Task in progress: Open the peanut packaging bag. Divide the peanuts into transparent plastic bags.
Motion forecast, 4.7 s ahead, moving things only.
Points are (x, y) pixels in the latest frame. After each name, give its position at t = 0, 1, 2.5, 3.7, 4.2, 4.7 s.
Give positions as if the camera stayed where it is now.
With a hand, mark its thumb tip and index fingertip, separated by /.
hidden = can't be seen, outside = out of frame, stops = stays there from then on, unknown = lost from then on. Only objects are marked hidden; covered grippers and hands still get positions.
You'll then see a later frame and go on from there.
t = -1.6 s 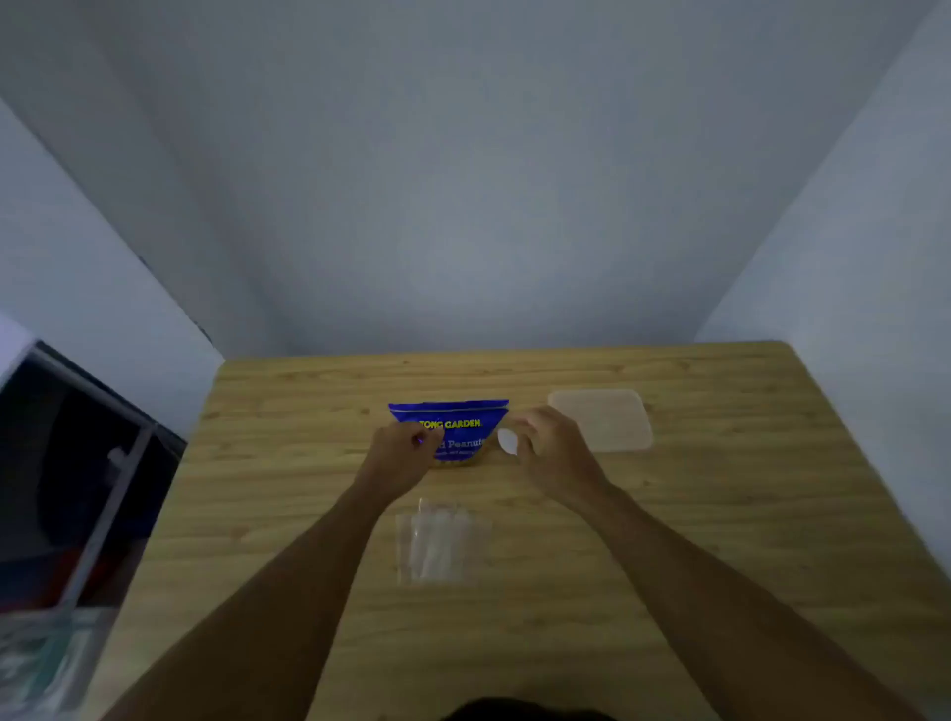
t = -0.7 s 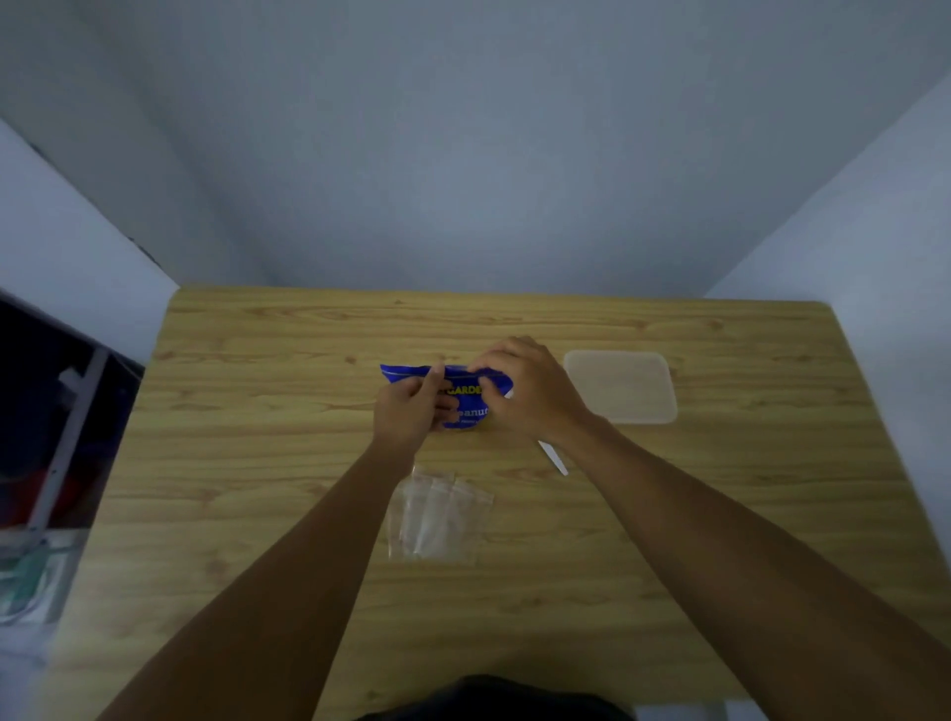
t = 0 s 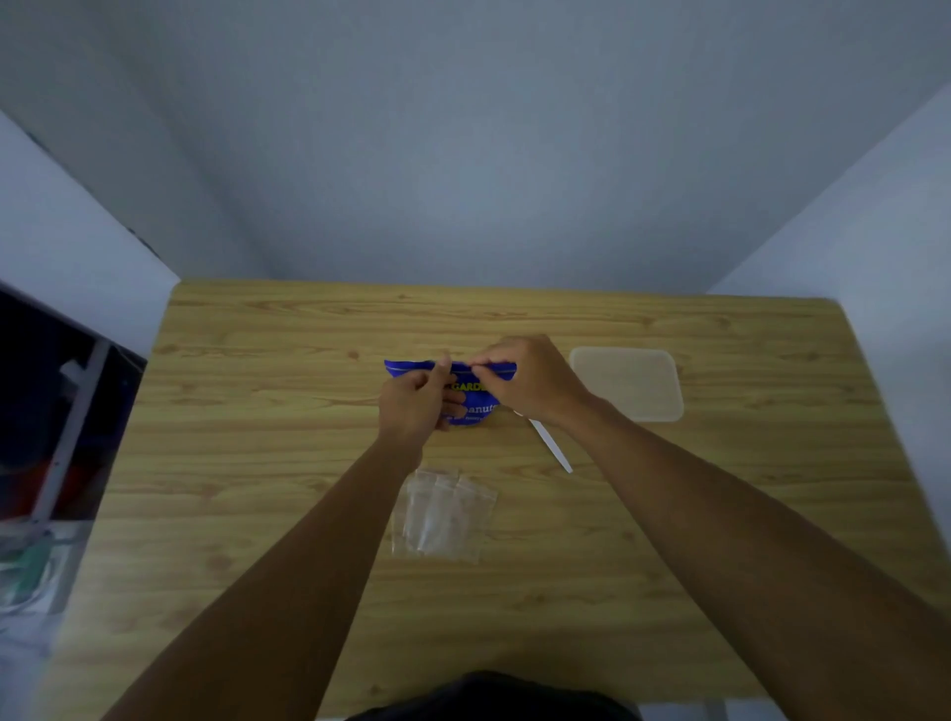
white plastic spoon: (545, 437) (545, 437) (532, 426) (475, 372) stops
left hand: (444, 358)/(455, 383) (438, 391)/(452, 401) (420, 383)/(397, 353) (420, 385)/(399, 354) (435, 481)/(444, 472) (447, 517)/(459, 498)
right hand: (479, 367)/(467, 361) (473, 366)/(473, 378) (553, 458)/(543, 442) (473, 372)/(477, 373) (508, 468)/(507, 470) (481, 517)/(481, 492)

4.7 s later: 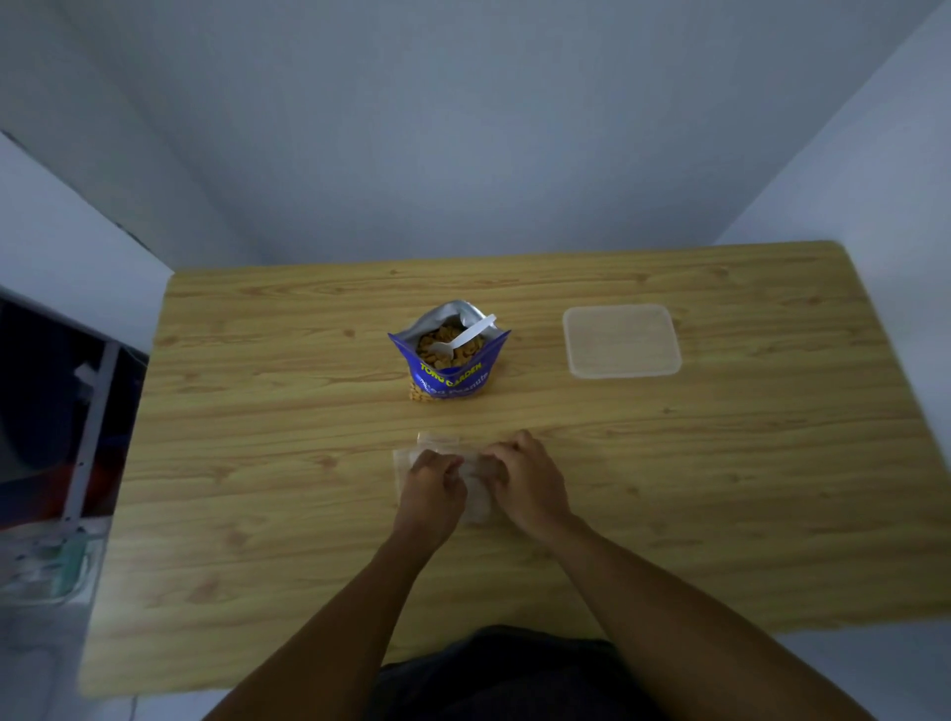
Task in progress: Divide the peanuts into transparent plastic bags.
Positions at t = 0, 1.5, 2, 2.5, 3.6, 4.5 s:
white plastic spoon: (467, 334) (467, 334) (467, 334) (467, 334) (470, 338) (488, 325)
small transparent plastic bag: (474, 482) (497, 430) (488, 429) (478, 428) (393, 368) (385, 357)
left hand: (450, 481)/(461, 463) (489, 420)/(478, 444) (516, 446)/(494, 396) (500, 433)/(490, 400) (421, 380)/(397, 339) (418, 365)/(394, 333)
right hand: (484, 480)/(482, 456) (507, 411)/(509, 421) (501, 421)/(497, 410) (490, 428)/(487, 410) (474, 316)/(475, 331) (517, 308)/(518, 316)

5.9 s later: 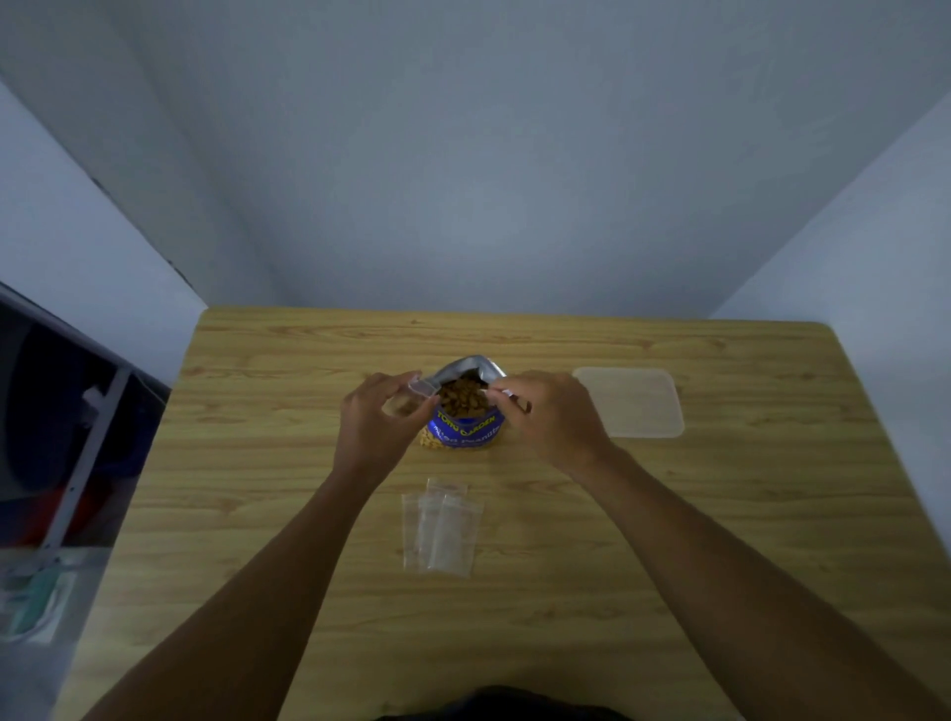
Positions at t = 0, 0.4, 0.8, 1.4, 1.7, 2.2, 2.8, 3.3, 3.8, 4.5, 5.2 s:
white plastic spoon: (501, 392) (501, 393) (506, 386) (514, 350) (483, 352) (507, 332) (506, 391) stops
small transparent plastic bag: (412, 394) (413, 390) (411, 390) (433, 385) (446, 380) (427, 384) (468, 446) (534, 522) (550, 532) (551, 553) (551, 553)
left hand: (434, 400)/(419, 375) (435, 400)/(423, 374) (434, 401)/(421, 375) (453, 397)/(437, 363) (471, 388)/(461, 358) (451, 391)/(443, 369) (442, 424)/(450, 435) (505, 499)/(504, 504) (483, 518)/(482, 511) (450, 538)/(441, 513) (452, 502)/(446, 506)
right hand: (492, 391)/(491, 391) (511, 372)/(509, 385) (530, 365)/(527, 375) (547, 331)/(543, 338) (489, 331)/(490, 338) (532, 308)/(529, 315) (513, 423)/(522, 419) (531, 489)/(531, 501) (544, 498)/(543, 487) (476, 527)/(470, 506) (484, 504)/(479, 498)

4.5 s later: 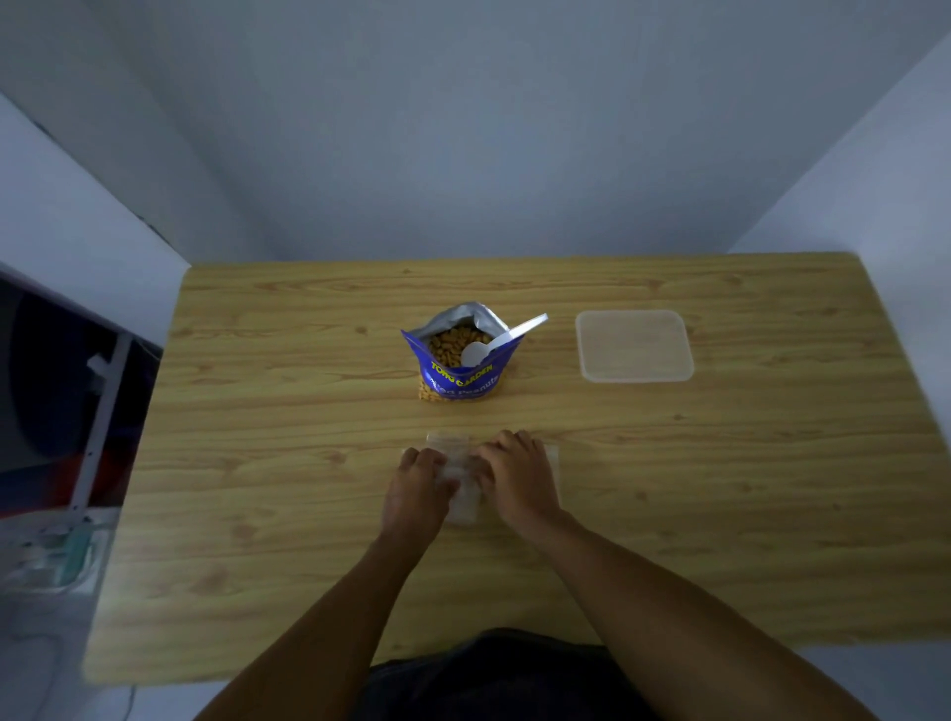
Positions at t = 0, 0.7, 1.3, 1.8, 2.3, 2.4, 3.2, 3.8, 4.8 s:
small transparent plastic bag: (462, 483) (474, 482) (494, 451) (488, 416) (488, 423) (490, 425) (496, 427) (496, 445) (496, 421)
left hand: (453, 489)/(443, 465) (453, 454)/(447, 458) (485, 414)/(490, 436) (492, 417)/(496, 432) (493, 420)/(498, 439) (493, 421)/(498, 440) (492, 418)/(486, 412) (453, 464)/(468, 454) (477, 424)/(483, 420)
right hand: (479, 478)/(473, 458) (486, 455)/(481, 449) (499, 438)/(504, 402) (496, 429)/(503, 411) (498, 435)/(496, 432) (501, 433)/(500, 439) (502, 434)/(500, 441) (537, 454)/(542, 416) (511, 429)/(521, 398)

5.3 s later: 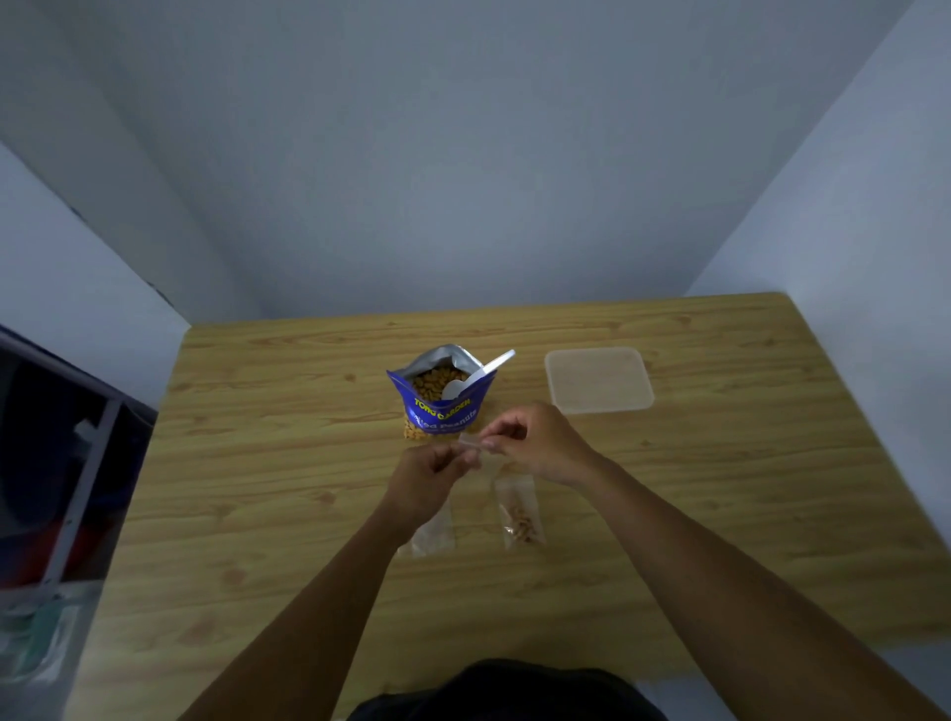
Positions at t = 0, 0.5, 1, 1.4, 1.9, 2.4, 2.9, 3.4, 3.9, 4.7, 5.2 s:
white plastic spoon: (478, 375) (478, 375) (478, 375) (478, 375) (478, 375) (476, 374) (454, 378) (460, 378) (480, 356) (454, 321) (447, 375)
small transparent plastic bag: (473, 450) (470, 471) (470, 438) (473, 435) (451, 423) (400, 406) (391, 400) (389, 400) (388, 385) (398, 373) (385, 385)
left hand: (473, 458)/(478, 458) (478, 467)/(466, 463) (480, 442)/(452, 453) (465, 435)/(456, 457) (479, 439)/(446, 395) (426, 404)/(404, 391) (417, 404)/(403, 383) (415, 402)/(402, 382) (415, 391)/(395, 369) (420, 378)/(407, 363) (405, 389)/(390, 366)
right hand: (485, 444)/(483, 440) (482, 444)/(480, 447) (476, 435)/(486, 437) (484, 429)/(489, 432) (461, 419)/(468, 419) (490, 359)/(505, 367) (461, 362)/(466, 381) (481, 358)/(478, 373) (513, 346)/(512, 351) (480, 293)/(477, 294) (462, 385)/(452, 381)

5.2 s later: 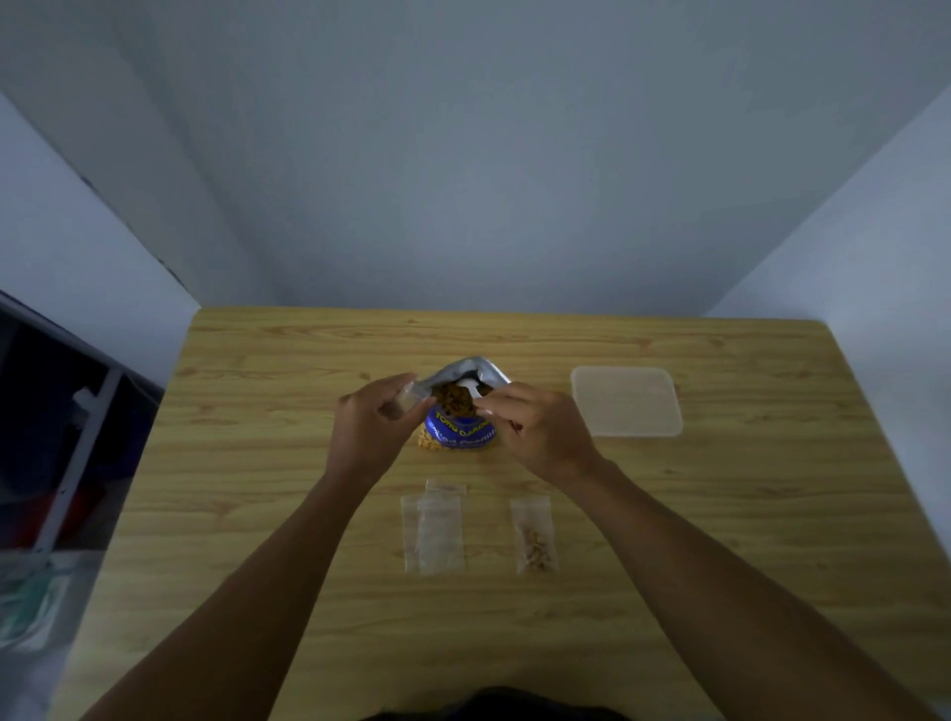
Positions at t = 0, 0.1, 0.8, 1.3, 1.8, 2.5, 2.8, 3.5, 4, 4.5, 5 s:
white plastic spoon: (474, 391) (481, 392) (486, 393) (504, 389) (510, 351) (503, 322) (504, 388) (501, 395) stops
small transparent plastic bag: (409, 397) (410, 397) (408, 400) (408, 395) (430, 386) (431, 378) (426, 391) (493, 498) (506, 540) (496, 557) (496, 557)
left hand: (430, 403)/(414, 376) (432, 402)/(414, 376) (430, 404)/(410, 374) (428, 403)/(413, 376) (451, 398)/(434, 369) (454, 383)/(445, 372) (449, 391)/(442, 386) (478, 478)/(483, 484) (483, 531)/(485, 525) (441, 518)/(419, 504) (426, 523)/(422, 512)
right hand: (491, 404)/(480, 398) (492, 394)/(486, 388) (505, 376)/(503, 393) (539, 377)/(532, 384) (546, 336)/(543, 342) (538, 296)/(532, 299) (525, 368)/(527, 381) (506, 477)/(508, 482) (512, 517)/(519, 511) (485, 519)/(484, 517) (485, 524)/(479, 517)

